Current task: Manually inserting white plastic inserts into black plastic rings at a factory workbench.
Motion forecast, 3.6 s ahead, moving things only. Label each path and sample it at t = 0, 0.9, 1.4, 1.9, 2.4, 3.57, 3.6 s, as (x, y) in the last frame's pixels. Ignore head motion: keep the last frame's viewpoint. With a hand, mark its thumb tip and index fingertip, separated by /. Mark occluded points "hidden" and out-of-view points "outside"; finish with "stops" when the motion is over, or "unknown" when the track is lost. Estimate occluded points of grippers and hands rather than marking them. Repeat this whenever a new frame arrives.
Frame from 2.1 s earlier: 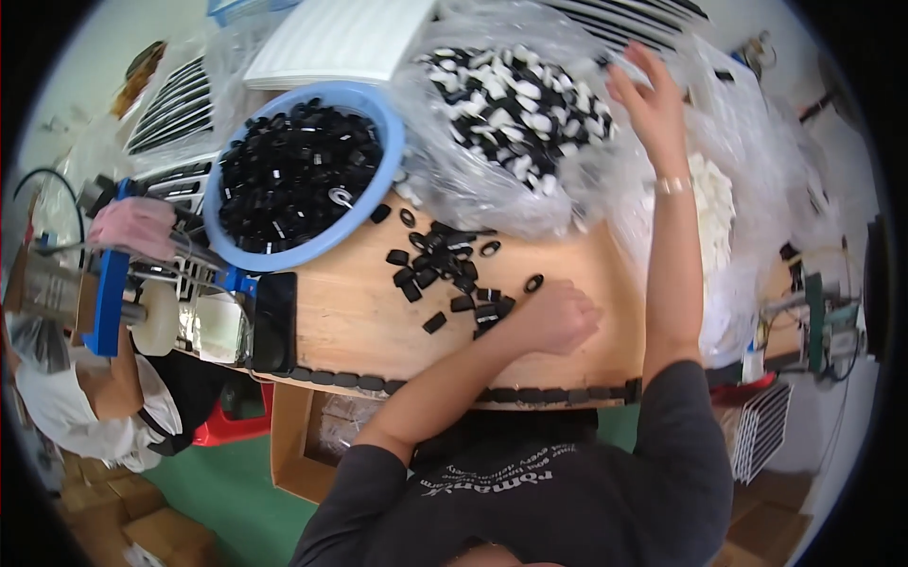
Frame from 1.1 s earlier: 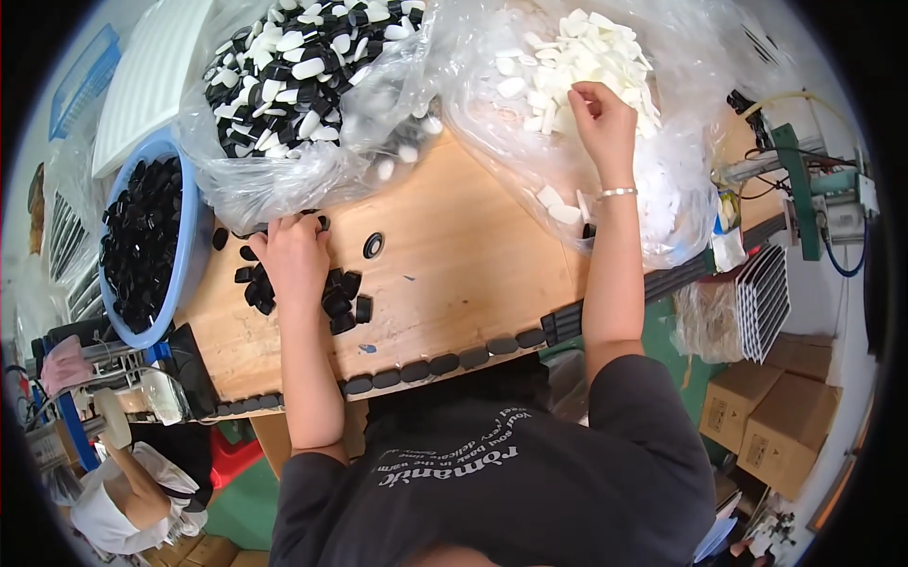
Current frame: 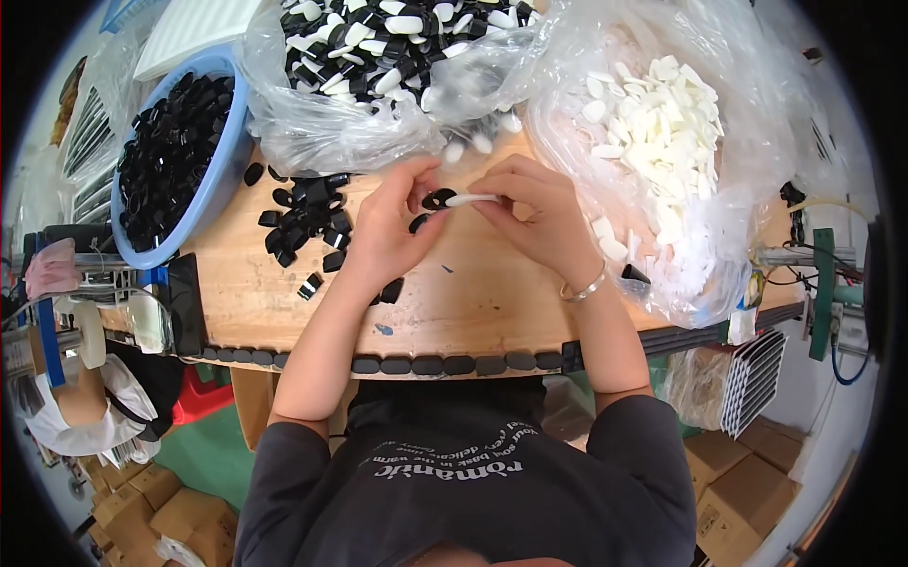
black oval plastic ring: (438, 198) (457, 183) (455, 187) (458, 182) (457, 188) stops
white plastic insert: (470, 198) (483, 184) (480, 191) (477, 174) (474, 185) (439, 202) (440, 202)
left hand: (445, 213)/(438, 164) (442, 200)/(440, 177) (437, 193)/(437, 192) (441, 190)/(441, 190) (439, 193)/(441, 196) (448, 207)/(444, 201) (447, 208)/(444, 202)
right hand: (481, 205)/(474, 188) (465, 191)/(452, 179) (457, 201)/(451, 182) (466, 189)/(495, 145) (470, 198)/(491, 162) (470, 209)/(471, 182) (471, 210)/(471, 184)

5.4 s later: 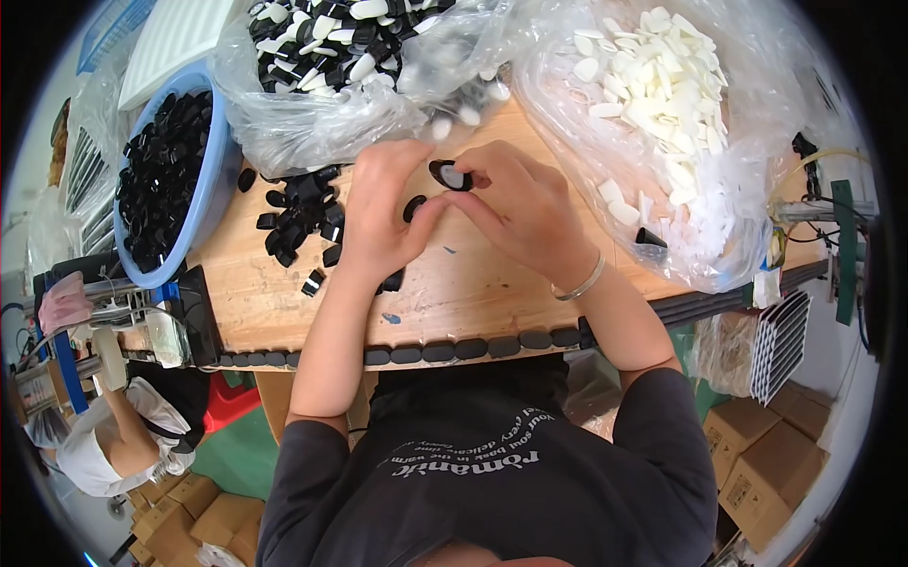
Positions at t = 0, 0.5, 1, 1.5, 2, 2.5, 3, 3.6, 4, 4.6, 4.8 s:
black oval plastic ring: (450, 174) (425, 173) (437, 175) (432, 177) (458, 196) (452, 191) (451, 186) (427, 176) (438, 183) stops
white plastic insert: (451, 176) (423, 174) (435, 176) (432, 177) (458, 196) (452, 191) hidden hidden hidden hidden hidden
small translucent plastic piece: hidden hidden hidden hidden hidden (553, 173) (456, 187) (437, 178) hidden hidden hidden
left hand: (436, 192)/(436, 162) (434, 189)/(420, 146) (442, 197)/(430, 145) (438, 198)/(432, 149) (457, 220)/(462, 170) (458, 210)/(451, 165) (447, 202)/(444, 165) (442, 197)/(431, 155) (445, 201)/(436, 154) (444, 198)/(438, 163) (444, 197)/(437, 163)
right hand: (453, 198)/(455, 180) (585, 76)/(586, 69) (585, 80)/(582, 64) (596, 114)/(590, 96) (690, 222)/(697, 216) (589, 179)/(584, 165) (470, 184)/(469, 180) (454, 187)/(440, 165) (442, 187)/(438, 145) (437, 189)/(428, 168) (436, 187)/(425, 168)

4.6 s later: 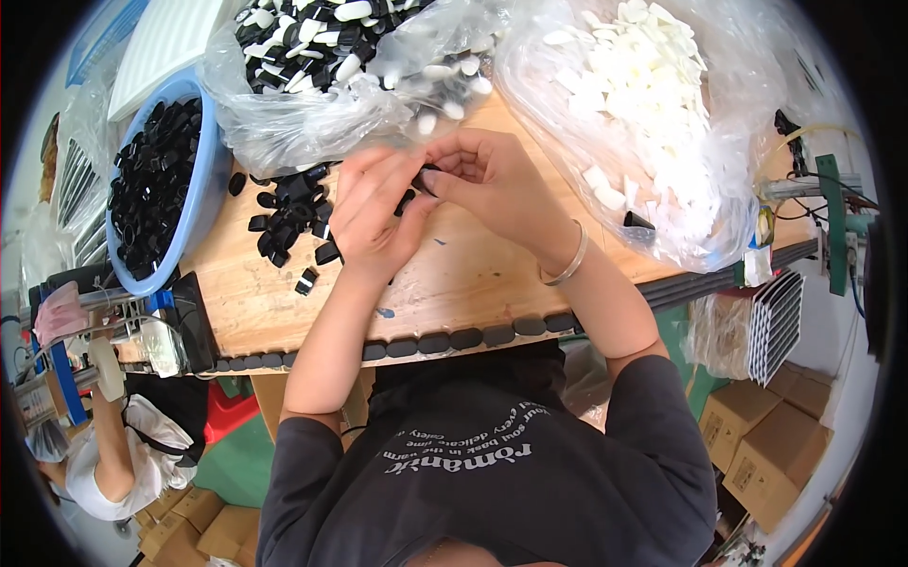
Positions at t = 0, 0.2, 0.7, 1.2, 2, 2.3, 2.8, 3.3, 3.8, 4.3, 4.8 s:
black oval plastic ring: (426, 179) (424, 180) (401, 160) (419, 166) (424, 174) (435, 186) (415, 164) (429, 169) (454, 147) (471, 139) hidden
white plastic insert: hidden hidden (398, 160) (417, 166) hidden hidden (414, 164) (428, 169) (423, 156) (458, 163) hidden
small translucent plastic piece: hidden hidden hidden (500, 127) (433, 168) (426, 167) (415, 164) (429, 169) hidden hidden hidden
left hand: (432, 190)/(424, 155) (431, 189)/(423, 155) (417, 178)/(394, 140) (429, 183)/(409, 144) (429, 188)/(418, 149) (439, 199)/(430, 159) (427, 183)/(405, 131) (439, 190)/(428, 134) (395, 164)/(411, 160) (411, 179)/(395, 175) (414, 210)/(407, 189)
right hand: (423, 181)/(414, 162) (422, 180)/(411, 163) (565, 90)/(567, 87) (511, 117)/(510, 113) (436, 163)/(433, 155) (432, 180)/(423, 178) (422, 199)/(423, 149) (425, 198)/(434, 156) (457, 150)/(445, 135) (464, 127)/(471, 118) (583, 55)/(592, 47)

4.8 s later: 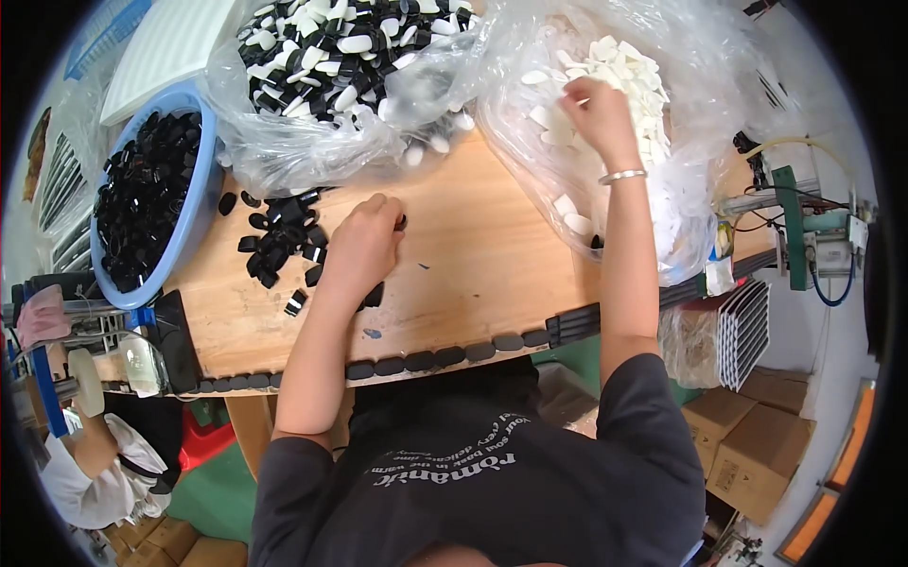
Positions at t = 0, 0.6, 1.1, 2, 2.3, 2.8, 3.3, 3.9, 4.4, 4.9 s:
black oval plastic ring: (399, 221) (408, 198) (418, 203) (420, 181) (417, 187) (420, 191) (421, 190) (421, 192) (424, 188) (424, 196)
white plastic insert: hidden hidden (438, 195) (451, 179) (447, 187) (452, 190) (442, 185) (438, 191) (409, 200) (403, 205)
left hand: (397, 235)/(391, 216) (418, 209)/(418, 173) (424, 222)/(415, 170) (410, 204)/(401, 177) (410, 207)/(410, 190) (413, 204)/(409, 198) (411, 200)/(409, 197) (407, 200)/(410, 197) (413, 205)/(414, 201) (413, 208)/(414, 202)
right hand: (555, 91)/(564, 83) (548, 124)/(556, 113) (452, 197)/(436, 184) (438, 193)/(423, 180) (435, 196)/(417, 182) (430, 205)/(433, 177) (427, 205)/(441, 160) (425, 208)/(444, 161) (428, 209)/(437, 186) (431, 215)/(433, 194)

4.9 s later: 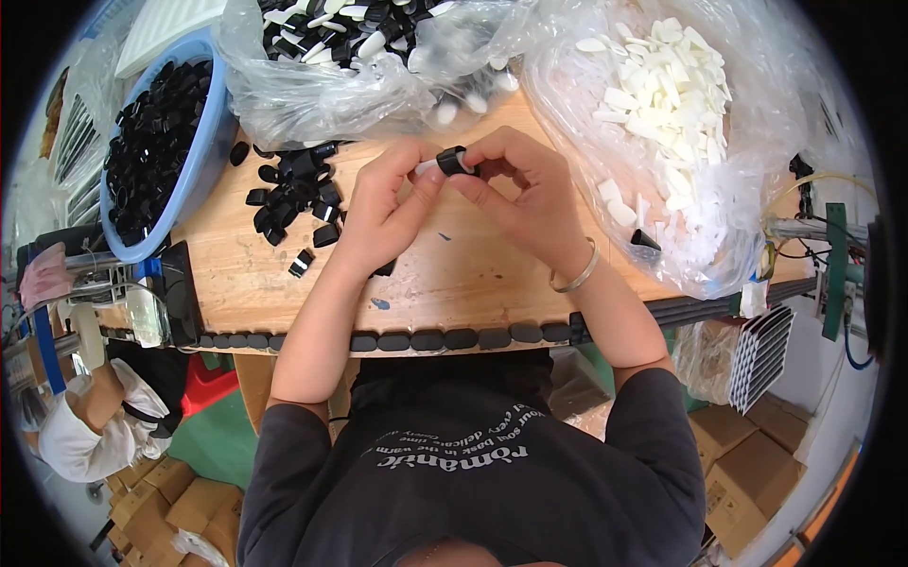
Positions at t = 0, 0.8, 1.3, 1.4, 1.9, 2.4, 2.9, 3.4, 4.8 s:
black oval plastic ring: (453, 162) (458, 161) (454, 174) (455, 174) (455, 172) (471, 159) (443, 160) (403, 148) (429, 165)
white plastic insert: (428, 169) (458, 159) (449, 172) (451, 172) (449, 170) (470, 159) (443, 160) (392, 160) (422, 168)
left hand: (441, 173)/(443, 166) (444, 179)/(452, 169) (432, 179)/(441, 169) (439, 182)/(447, 169) (442, 184)/(448, 169) (451, 175)/(449, 144) (437, 174)/(432, 133) (412, 169)/(392, 121) (439, 178)/(413, 141)
right hand: (460, 183)/(465, 160) (461, 182)/(465, 162) (460, 192)/(465, 174) (460, 191)/(465, 176) (460, 189)/(465, 169) (464, 177)/(486, 166) (450, 191)/(465, 169) (734, 115)/(733, 112) (504, 150)/(521, 139)

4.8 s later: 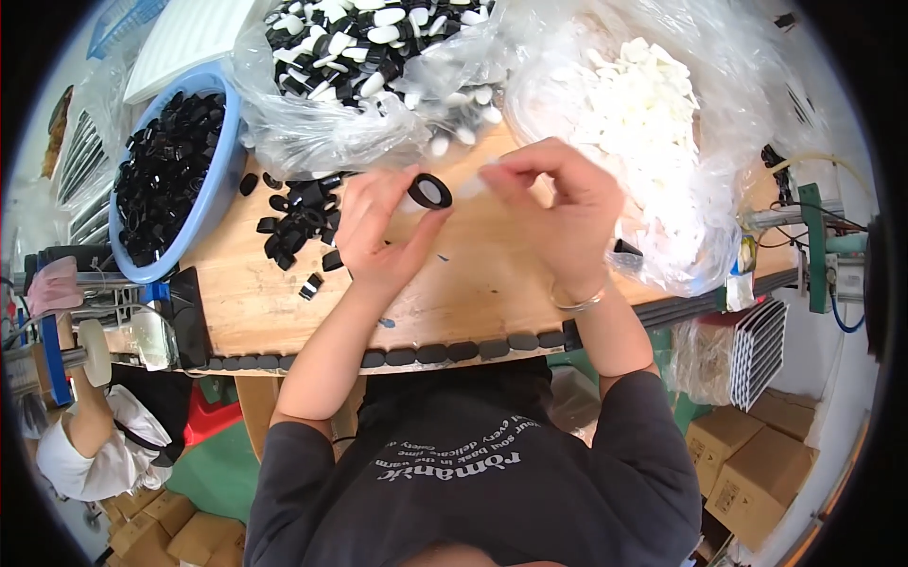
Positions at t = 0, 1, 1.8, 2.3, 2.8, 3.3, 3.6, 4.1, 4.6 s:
black oval plastic ring: (430, 191) (434, 205) (438, 205) (439, 185) (427, 181) (446, 185) (453, 191) (440, 186) (439, 184)
white plastic insert: (424, 194) (433, 204) hidden hidden (424, 183) (444, 186) (451, 192) hidden hidden
small translucent plastic piece: (472, 184) (437, 205) hidden hidden hidden hidden hidden hidden hidden
left hand: (439, 203)/(416, 170) (441, 214)/(422, 172) (440, 215)/(434, 173) (445, 206)/(437, 161) (437, 200)/(422, 154) (450, 207)/(440, 163) (456, 214)/(451, 170) (448, 206)/(437, 166) (446, 198)/(431, 160)
right hand: (495, 175)/(508, 164) (447, 212)/(435, 187) (438, 208)/(432, 191) (448, 183)/(439, 175) (557, 119)/(565, 122) (570, 115)/(578, 110) (558, 119)/(563, 118) (449, 192)/(448, 184) (463, 179)/(451, 175)

